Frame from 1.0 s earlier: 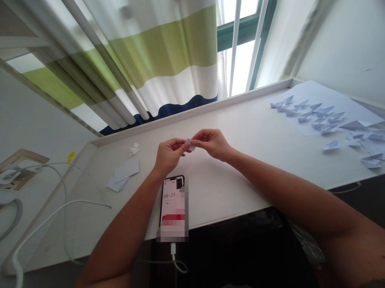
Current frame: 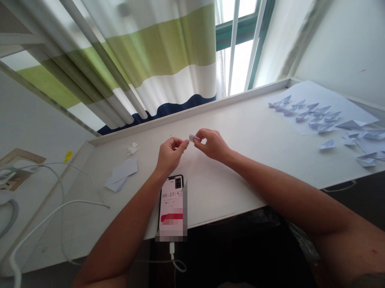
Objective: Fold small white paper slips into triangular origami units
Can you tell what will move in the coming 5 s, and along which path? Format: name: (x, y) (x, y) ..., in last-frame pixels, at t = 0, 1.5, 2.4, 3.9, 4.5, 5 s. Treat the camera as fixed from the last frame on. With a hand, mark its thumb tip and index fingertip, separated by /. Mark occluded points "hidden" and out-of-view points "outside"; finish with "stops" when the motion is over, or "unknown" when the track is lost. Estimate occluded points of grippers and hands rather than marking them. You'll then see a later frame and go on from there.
left hand: (191, 140)/(186, 145) (191, 147)/(191, 146) (189, 143)/(185, 141) (191, 144)/(190, 141) (191, 144)/(191, 138) (191, 141)/(182, 140)
right hand: (192, 140)/(197, 144) (189, 139)/(191, 139) (189, 140)/(192, 140) (184, 144)/(188, 147) (189, 143)/(188, 143) (185, 142)/(191, 143)

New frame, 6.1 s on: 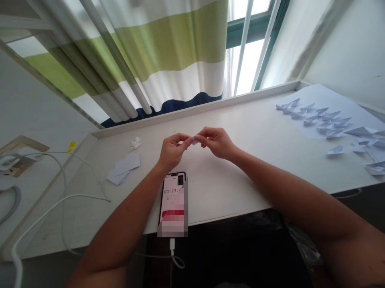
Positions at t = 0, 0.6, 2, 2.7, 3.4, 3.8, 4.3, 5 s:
left hand: (197, 138)/(193, 141) (192, 138)/(193, 135) (194, 146)/(196, 145) (194, 139)/(193, 140) (195, 143)/(192, 137) (194, 142)/(192, 142) (194, 140)/(186, 141) (196, 139)/(191, 138)
right hand: (193, 137)/(196, 142) (194, 132)/(195, 137) (194, 141)/(192, 143) (190, 144)/(188, 138) (195, 133)/(198, 135) (195, 132)/(199, 136) (193, 140)/(198, 139) (194, 134)/(196, 132)

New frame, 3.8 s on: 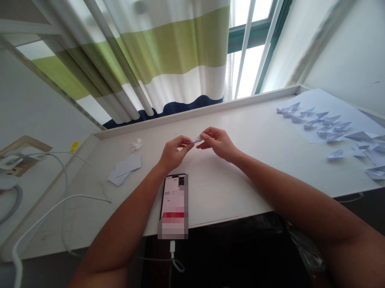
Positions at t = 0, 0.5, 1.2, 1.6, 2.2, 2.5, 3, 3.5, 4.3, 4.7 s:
small folded white paper origami piece: (197, 139) (195, 141) (196, 140) (197, 143) (196, 144) (194, 145) (240, 135) outside (322, 144) (344, 154)
left hand: (195, 144)/(193, 144) (196, 142)/(187, 143) (197, 142)/(192, 140) (197, 142)/(195, 144) (200, 149)/(196, 148) (201, 148)/(194, 148) (239, 131)/(230, 130) (363, 161)/(360, 165) (304, 148)/(311, 147) (305, 146)/(299, 145)
right hand: (197, 134)/(200, 138) (195, 142)/(200, 141) (195, 136)/(197, 134) (194, 138)/(196, 141) (195, 148)/(197, 147) (190, 150)/(195, 147) (235, 128)/(237, 134) (374, 152)/outside (324, 144)/(319, 144) (315, 125)/(306, 127)

